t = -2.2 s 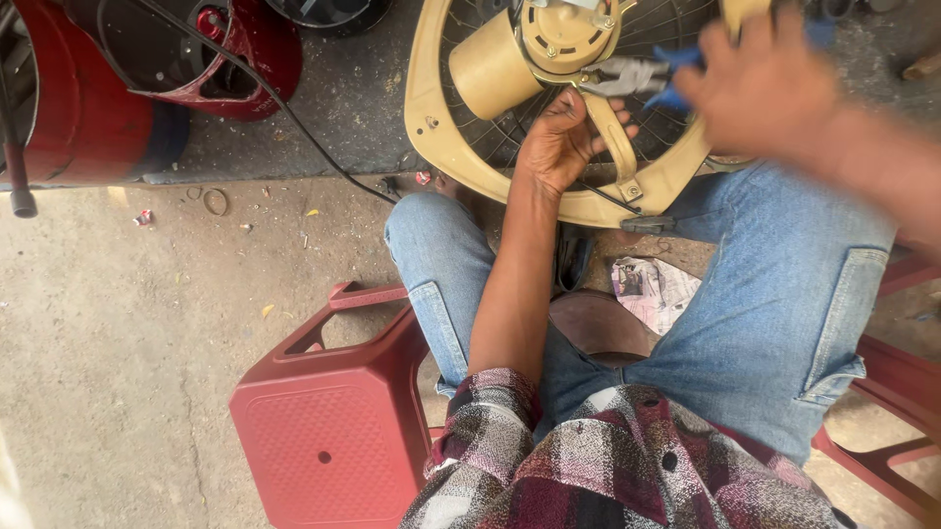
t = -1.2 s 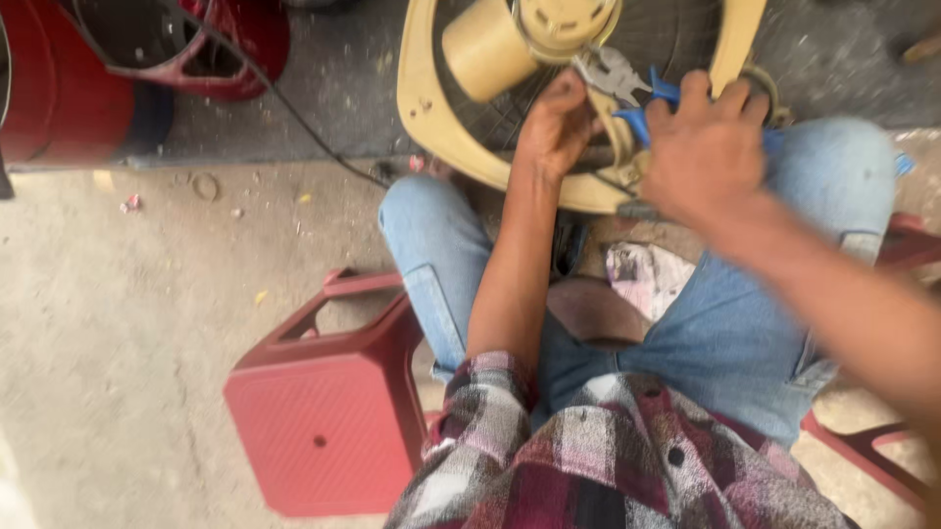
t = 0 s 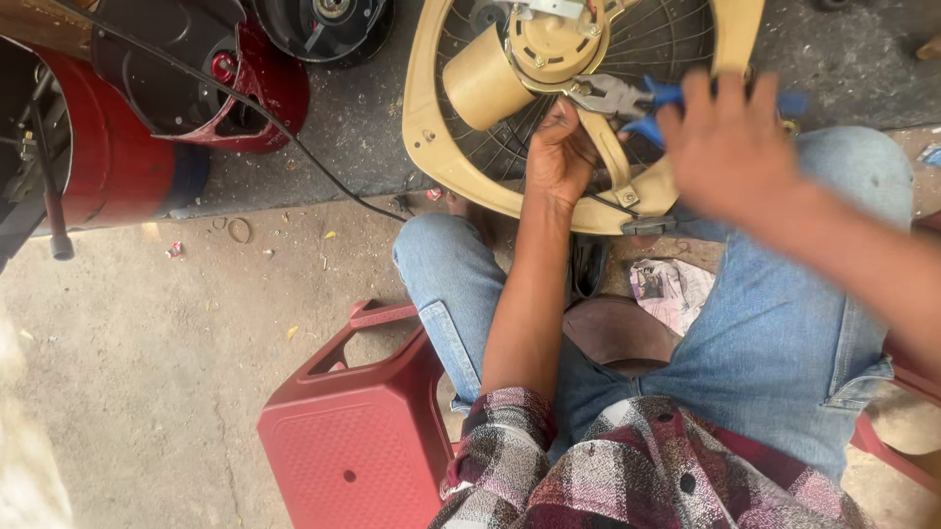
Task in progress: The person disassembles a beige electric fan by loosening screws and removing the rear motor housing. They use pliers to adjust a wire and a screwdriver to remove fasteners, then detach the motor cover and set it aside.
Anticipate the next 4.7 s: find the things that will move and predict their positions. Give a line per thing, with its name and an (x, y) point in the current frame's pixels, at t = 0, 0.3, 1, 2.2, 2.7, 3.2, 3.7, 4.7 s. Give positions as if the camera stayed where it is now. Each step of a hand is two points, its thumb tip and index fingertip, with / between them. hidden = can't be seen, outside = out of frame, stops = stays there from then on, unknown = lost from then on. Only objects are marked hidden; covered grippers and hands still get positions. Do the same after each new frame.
beige electric fan: (562, 68) (561, 68) (558, 69) (559, 63) (552, 64) (547, 58) (547, 59) (531, 74)
blue-handled pliers: (650, 106) (655, 56) (650, 101) (627, 109) (686, 116) (651, 123) (657, 117) (781, 102)
left hand: (570, 97)/(587, 92) (569, 95)/(590, 94) (559, 100)/(580, 102) (548, 89)/(568, 96) (597, 117)/(526, 60) (567, 134)/(519, 84) (583, 134)/(544, 102) (442, 127)/(454, 88)
right hand: (679, 139)/(688, 114) (711, 58)/(689, 42) (684, 131)/(680, 102) (660, 155)/(668, 126) (658, 182)/(677, 132) (641, 183)/(653, 139) (642, 176)/(656, 135) (706, 155)/(739, 114)

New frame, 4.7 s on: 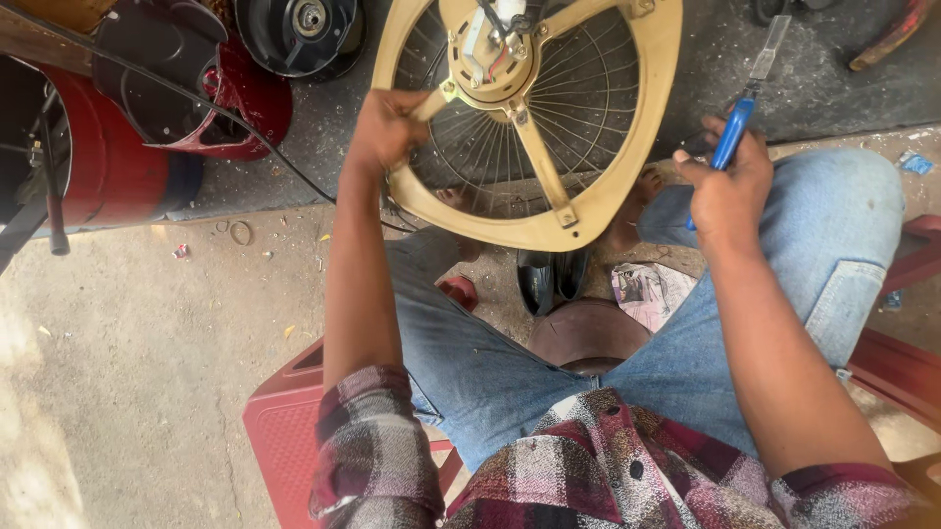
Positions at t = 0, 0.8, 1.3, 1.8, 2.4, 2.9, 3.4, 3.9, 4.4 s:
blue-handled pliers: (743, 110) (642, 19) (640, 42) (615, 66) outside (646, 34) (634, 35) (651, 4) (643, 40)
left hand: (423, 135)/(434, 98) (530, 104)/(545, 99) (539, 98)/(553, 94) (542, 96)/(546, 94) (529, 92)/(552, 96) (528, 88)/(543, 94) (503, 87)/(538, 87) (513, 88)/(547, 91) (514, 86)/(544, 89)
right hand: (674, 161)/(704, 122) (659, 53)/(676, 28) (667, 90)/(673, 54) (626, 140)/(641, 87) outside (667, 81)/(675, 45) (664, 99)/(665, 50) (687, 43)/(684, 11) (666, 94)/(677, 53)

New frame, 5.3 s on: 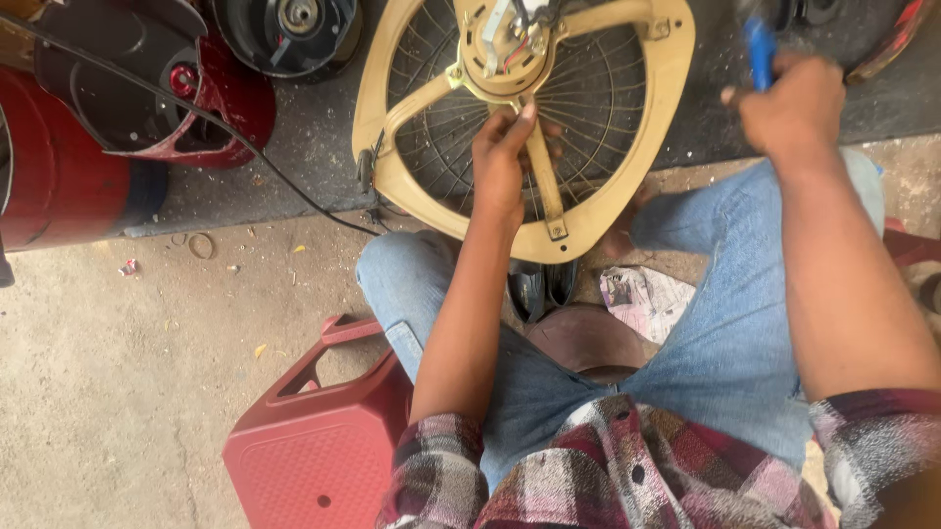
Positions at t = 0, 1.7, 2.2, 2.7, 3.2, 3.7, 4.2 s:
beige electric fan: (512, 81) (524, 96) (527, 100) (522, 99) (516, 93) (526, 135) (537, 100)
blue-handled pliers: (759, 44) (731, 59) stops
green-handled screwdriver: hidden hidden hidden hidden (772, 4) (774, 124) (803, 111)
left hand: (529, 108)/(538, 115) (557, 238)/(561, 228) (543, 228)/(562, 220) (538, 225)/(559, 214) (500, 247)/(517, 230) (446, 277)/(468, 262) (348, 180)/(372, 175)

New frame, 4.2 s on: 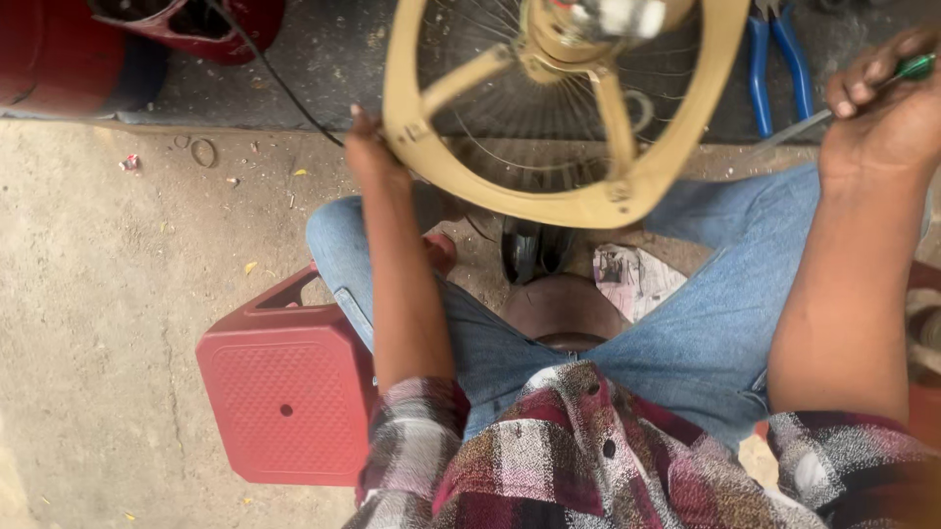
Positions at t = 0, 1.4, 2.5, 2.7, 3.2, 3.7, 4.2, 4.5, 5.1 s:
beige electric fan: (566, 51) (512, 64) outside outside (530, 9) (526, 19) stops
green-handled screwdriver: (838, 109) (690, 148) (611, 142) (617, 136) hidden hidden hidden hidden hidden
left hand: (355, 105)/(383, 105) (519, 132)/(530, 119) (545, 151)/(539, 128) (545, 152)/(541, 129) (534, 152)/(537, 132) (541, 156)/(540, 136) (541, 158)/(534, 139) (539, 156)/(534, 139) (531, 149)/(534, 124)
right hand: (938, 37)/(900, 42) (759, 153)/(700, 127) (628, 110)/(610, 122) (610, 113)/(594, 124) (517, 184)/(545, 202) (542, 84)/(544, 133) (537, 124)/(570, 187) (582, 111)/(571, 186) (504, 172)/(556, 215)

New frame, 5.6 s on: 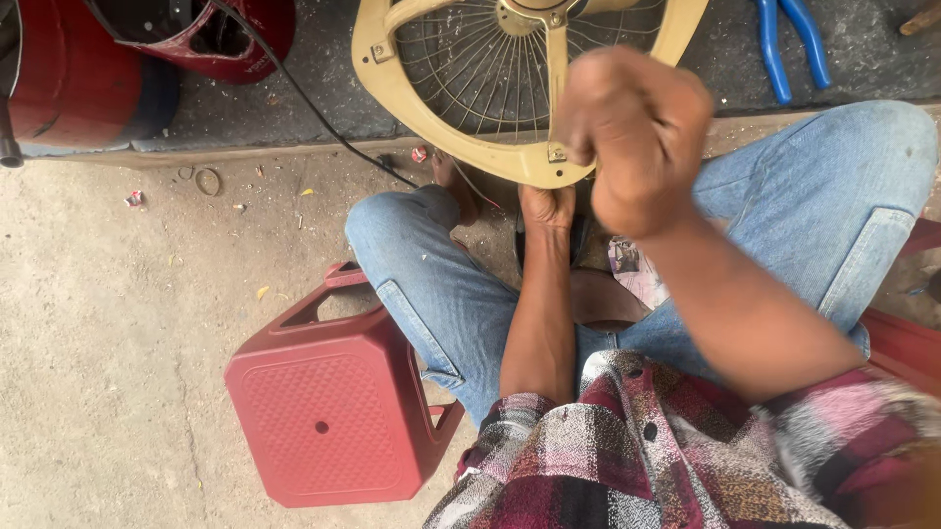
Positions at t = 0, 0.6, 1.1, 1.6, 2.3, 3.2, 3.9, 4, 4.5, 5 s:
beige electric fan: (526, 26) (527, 33) (528, 28) (526, 36) (529, 39) (526, 51) (520, 62) (522, 56) (532, 31) (535, 31)
left hand: (541, 139)/(544, 123) (548, 145)/(547, 129) (544, 146)/(552, 126) (540, 149)/(548, 136) (539, 151)/(549, 136) (538, 151)/(553, 136) (541, 154)/(546, 139) (540, 152)/(548, 136) (539, 155)/(552, 139) (534, 157)/(555, 142)
right hand: (598, 86)/(587, 158) (659, 91)/(628, 163) (612, 180)/(671, 189) (685, 97)/(616, 155) (614, 165)/(663, 174) (588, 200)/(642, 202) (607, 111)/(601, 161) (603, 117)/(615, 166) (616, 123)/(619, 178) (603, 200)/(652, 187)

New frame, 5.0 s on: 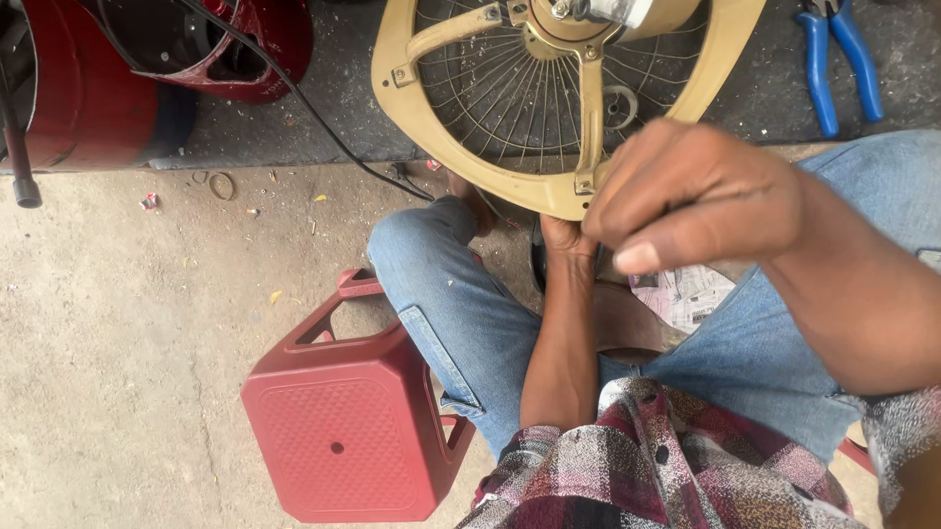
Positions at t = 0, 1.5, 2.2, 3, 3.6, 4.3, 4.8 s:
beige electric fan: (559, 41) (561, 39) (559, 46) (565, 23) (612, 75) stops
green-handled screwdriver: hidden hidden hidden (845, 158) (727, 204) (696, 220) (703, 216)
left hand: (553, 172)/(576, 156) (560, 185)/(578, 166) (554, 173)/(575, 158) (526, 158)/(536, 156) (473, 163)/(452, 162) (608, 142)/outside (650, 115)/outside
right hand: (641, 265)/(692, 248) (571, 243)/(601, 262) (638, 140)/(634, 195) outside (742, 141)/(795, 108) (675, 165)/(712, 102) (681, 162)/(707, 114)

